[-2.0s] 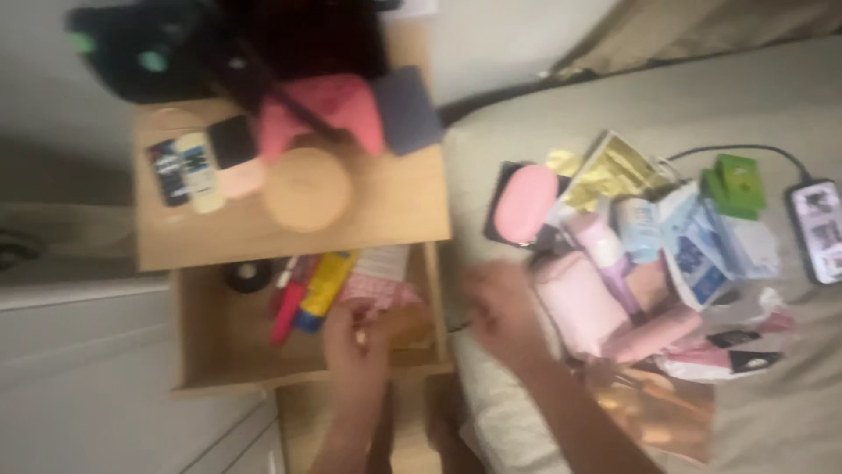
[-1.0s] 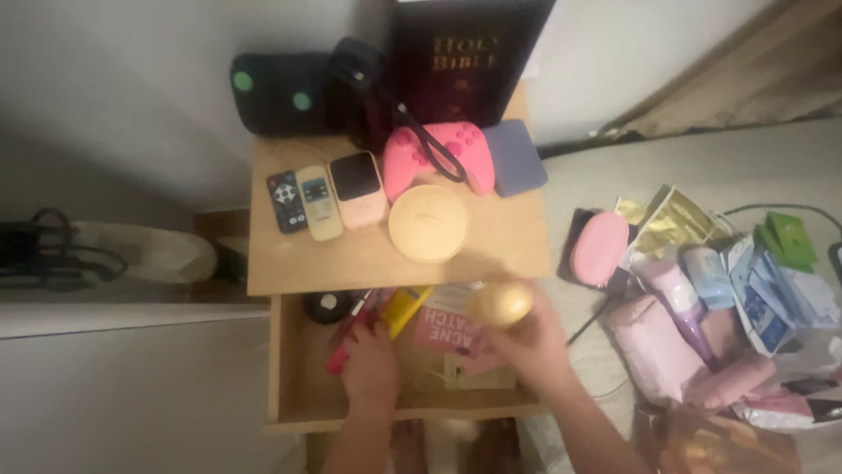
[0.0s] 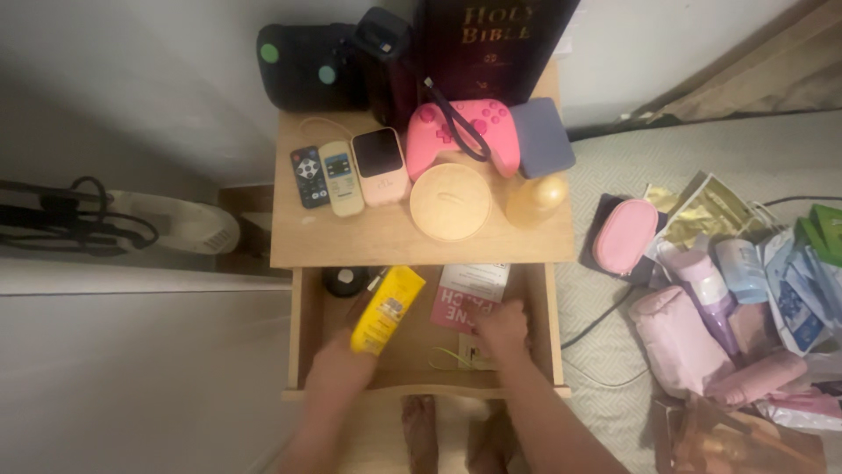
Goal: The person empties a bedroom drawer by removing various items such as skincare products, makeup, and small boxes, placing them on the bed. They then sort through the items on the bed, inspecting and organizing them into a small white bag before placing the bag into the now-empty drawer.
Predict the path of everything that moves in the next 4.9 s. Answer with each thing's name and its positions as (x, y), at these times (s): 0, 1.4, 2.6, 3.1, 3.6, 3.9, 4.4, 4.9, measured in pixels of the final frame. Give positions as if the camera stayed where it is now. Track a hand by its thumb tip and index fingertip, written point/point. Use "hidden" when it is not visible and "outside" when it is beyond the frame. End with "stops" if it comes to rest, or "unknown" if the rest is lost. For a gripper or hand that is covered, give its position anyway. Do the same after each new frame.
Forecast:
yellow tube with blue cap: (385, 312) (698, 345) (785, 346) stops
pink and white acne patch packet: (468, 298) (663, 308) (769, 311) stops
pink ribbon strap: (505, 335) (505, 335) (455, 329) (387, 313) (397, 319) (465, 302) (754, 333) (700, 364)
cream paper tag: (474, 353) (474, 353) hidden (408, 326) (420, 317) (505, 318) (788, 365) (819, 338)
small white crumpled wad: hidden hidden (492, 360) (456, 354) (451, 378) (573, 375) (840, 369) (821, 359)
pink folding fan: (379, 307) (379, 307) (379, 307) (379, 307) (379, 307) (379, 307) (379, 307) (383, 290)
left hand: (365, 353)/(351, 338) (704, 408)/(653, 357) (484, 335)/(461, 325) (399, 319)/(390, 296) (416, 324)/(411, 297) (495, 323)/(498, 310) (778, 348)/(724, 305) (395, 304)/(358, 269)
right hand: (457, 302)/(504, 301) (664, 365)/(665, 344) (559, 315)/(565, 290) (464, 354)/(461, 341) (447, 375)/(435, 358) (473, 373)/(481, 335) (780, 383)/(797, 350) (596, 358)/(635, 317)

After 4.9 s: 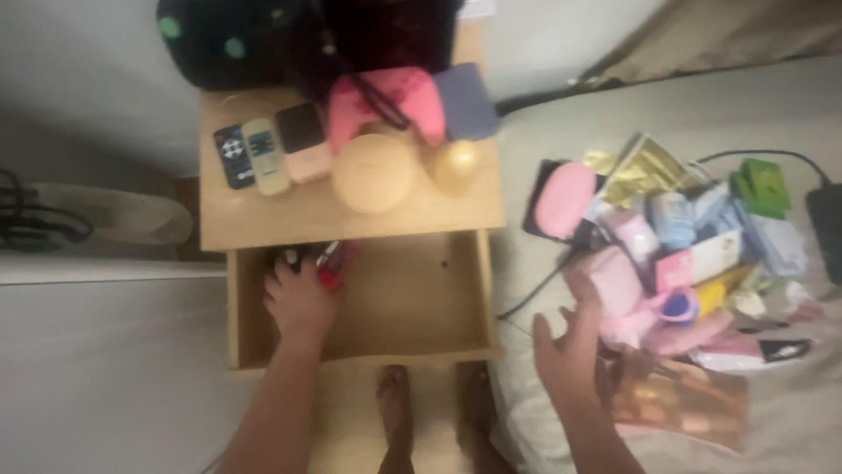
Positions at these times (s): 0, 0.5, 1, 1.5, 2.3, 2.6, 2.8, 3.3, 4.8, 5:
pink folding fan: (331, 267) (369, 266) (369, 302) (485, 355) (730, 449) outside stops
round black compact: (289, 259) (306, 272) (342, 267) (533, 364) outside outside outside outside hidden hidden
small shiny silver item: (325, 255) (358, 267) (423, 302) (518, 355) outside (733, 432) (706, 375) (450, 322) (453, 312) (424, 312)
left hand: (350, 282)/(311, 249) (378, 283)/(352, 257) (374, 297)/(381, 289) (515, 362)/(519, 327) (698, 467)/(680, 436) (692, 445)/(688, 422) (597, 394)/(602, 380) (292, 356)/(281, 326) (293, 324)/(263, 273) (296, 330)/(265, 277)
right hand: (543, 319)/(576, 276) (465, 343)/(461, 299) (467, 332)/(470, 295) (554, 368)/(547, 334) outside (735, 439)/(739, 431) (699, 381)/(698, 369) (474, 331)/(463, 319) (338, 337)/(343, 338) (445, 294)/(452, 283)

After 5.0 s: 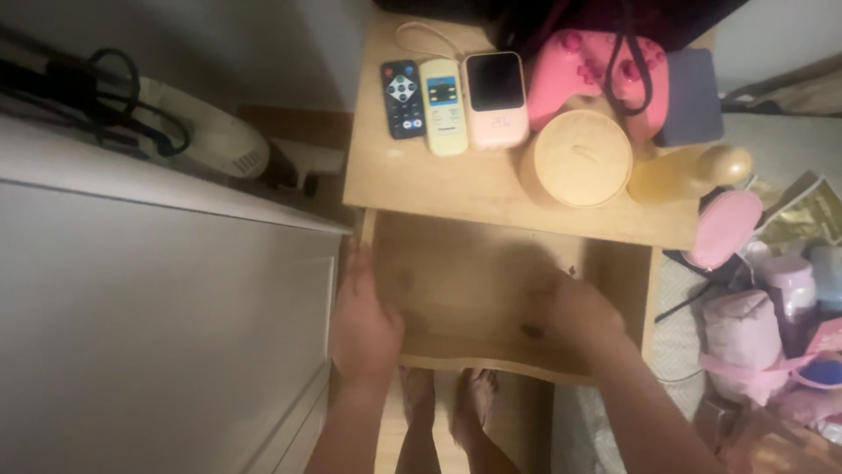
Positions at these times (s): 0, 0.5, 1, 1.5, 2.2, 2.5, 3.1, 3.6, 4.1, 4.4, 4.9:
small shiny silver item: (519, 315) (455, 303) (340, 262) (336, 287) (338, 288) (335, 289) (296, 271) (435, 291) (734, 371) hidden hidden
translucent brown makeup pouch: (776, 444) (776, 444) (776, 444) (776, 444) (776, 444) (776, 444) (776, 444) (776, 444) (776, 444) (776, 444) (746, 471)
left hand: (380, 307)/(359, 242) (441, 316)/(423, 283) (349, 262)/(347, 251) (350, 282)/(353, 272) (350, 282)/(354, 274) (348, 283)/(352, 274) (309, 274)/(299, 268) (443, 293)/(437, 288) (718, 373)/(713, 361) (730, 403)/(740, 375) (630, 318)/(602, 293)
right hand: (531, 297)/(534, 285) (455, 317)/(448, 298) (413, 342)/(409, 323) (416, 319)/(421, 284) (427, 357)/(417, 352) (430, 343)/(424, 308) (353, 322)/(367, 298) (458, 368)/(438, 349) (742, 424)/(728, 402) (815, 399)/(806, 379) (646, 469)/(648, 426)

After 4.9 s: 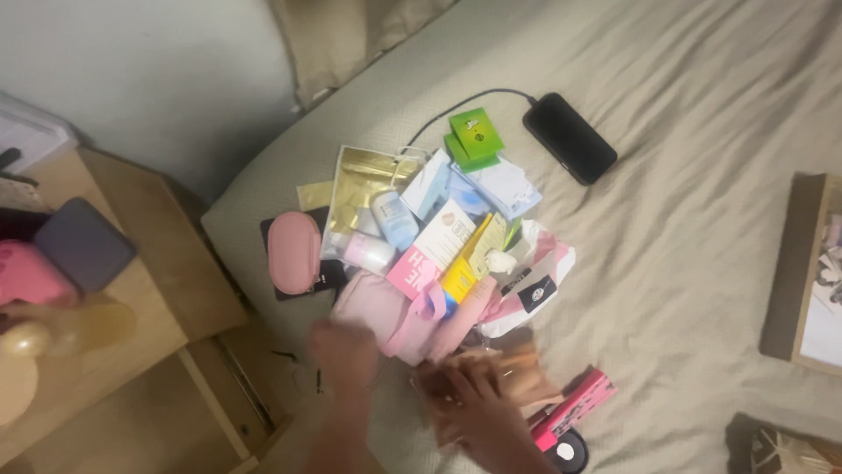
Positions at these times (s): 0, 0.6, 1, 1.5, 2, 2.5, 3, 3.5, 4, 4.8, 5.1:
yellow tube with blue cap: (462, 274) (462, 274) (462, 274) (462, 274) (557, 260) (542, 274) stops
pink and white acne patch packet: (432, 250) (432, 250) (432, 250) (432, 250) (531, 271) (541, 268) stops
translucent brown makeup pouch: (493, 386) (553, 379) (539, 391) stops
pale pink fabric pouch: (378, 311) (383, 312) (395, 319) (401, 324) (392, 319) (394, 320) (407, 332) (407, 332) (411, 323) (384, 336) (371, 342)
pink and white plastic wrapper: (531, 283) (531, 283) (536, 262) (553, 311) (583, 304) stops
purple bottle with pale cap: (368, 253) (368, 253) (368, 253) (368, 253) (368, 253) (368, 253) (414, 267) (425, 285) (421, 276) stops
small white paper bag: (428, 184) (428, 184) (428, 184) (428, 184) (428, 184) (428, 184) (428, 184) (428, 184) (437, 185) (246, 378) outside
left hand: (360, 322)/(329, 319) (386, 293)/(360, 277) (398, 312)/(375, 303) (416, 297)/(397, 273) (485, 321)/(484, 310) (404, 322)/(350, 306) (410, 289)/(385, 243) (406, 273)/(388, 247) (394, 300)/(366, 275) (312, 358)/(306, 330) (135, 428)/(157, 386)
right hand: (449, 435)/(435, 394) (503, 414)/(497, 385) (491, 304)/(484, 283) (554, 335)/(559, 314) (490, 298)/(477, 281) (461, 335)/(443, 305) (476, 324)/(479, 279) (479, 321)/(488, 277) (421, 215)/(409, 201) (359, 388)/(332, 326) (275, 439)/(243, 409)

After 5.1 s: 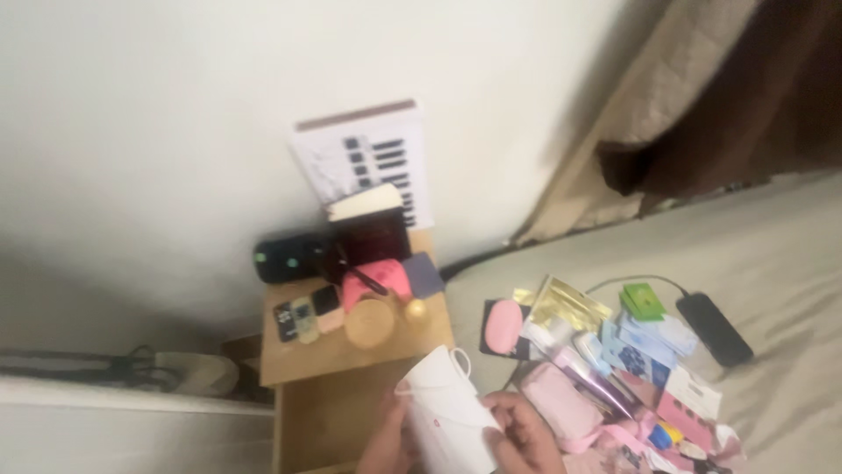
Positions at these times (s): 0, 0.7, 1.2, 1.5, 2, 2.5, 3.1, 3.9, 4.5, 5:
small white paper bag: (447, 415) (360, 409) (374, 422) (346, 443) (361, 447) (393, 450) (426, 417) (377, 434) (319, 457) (322, 446)
left hand: (412, 389)/(405, 376) (333, 389)/(311, 366) outside/(339, 374) outside/(310, 404) outside/(306, 416) outside/(419, 409) (343, 350)/(336, 334) (308, 380)/(347, 369) (263, 394)/(311, 370) (278, 394)/(329, 377)
right hand: (496, 434)/(491, 402) (422, 410)/(431, 383) (413, 430)/(404, 405) outside/(365, 426) (408, 465)/(394, 407) (479, 352)/(375, 379) (465, 368)/(396, 358) (361, 451)/(362, 413) outside outside/(332, 432)

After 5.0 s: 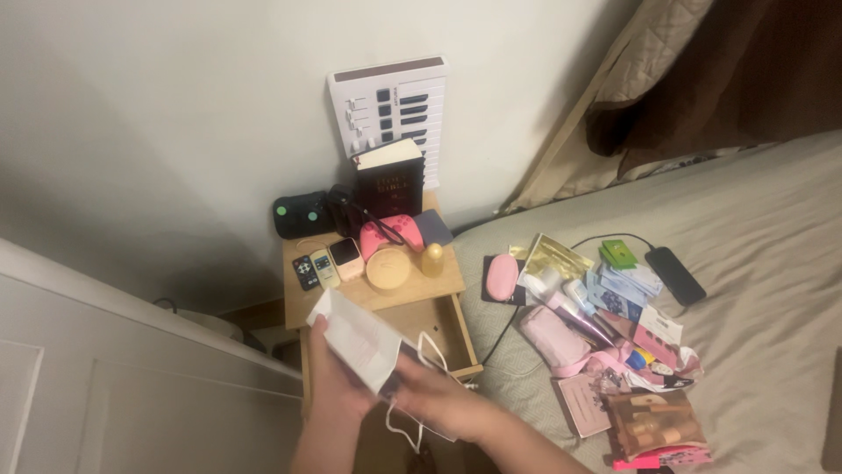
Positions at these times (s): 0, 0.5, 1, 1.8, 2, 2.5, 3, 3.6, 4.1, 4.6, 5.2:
small white paper bag: (372, 349) (391, 343) (428, 344) (526, 334) (559, 333) (575, 310) (568, 314) (530, 322) (531, 313) (537, 309) (534, 297)
small white folded packet: hidden hidden hidden hidden hidden (652, 261) (605, 263) (632, 282) (623, 282) stops
light blue flat sachet: (622, 286) (622, 286) (622, 286) (622, 286) (622, 286) (622, 286) (622, 286) (622, 286) (600, 304) (612, 287) (596, 286)
left hand: (319, 319)/(358, 310) (358, 324)/(355, 312) (384, 362)/(414, 321) (485, 348)/(506, 306) (516, 347)/(535, 308) (538, 327)/(558, 289) (528, 326)/(550, 289) (495, 342)/(509, 299) (502, 338)/(512, 292) (508, 334)/(516, 289) (508, 322)/(517, 277)
right hand: (404, 392)/(374, 344) (397, 396)/(386, 346) (399, 400)/(391, 351) (591, 336)/(578, 323) (642, 346)/(627, 337) (634, 291)/(641, 277) (582, 313)/(599, 283) (601, 321)/(640, 300) (602, 317)/(606, 315) (642, 308)/(643, 296) (626, 311)/(623, 292)

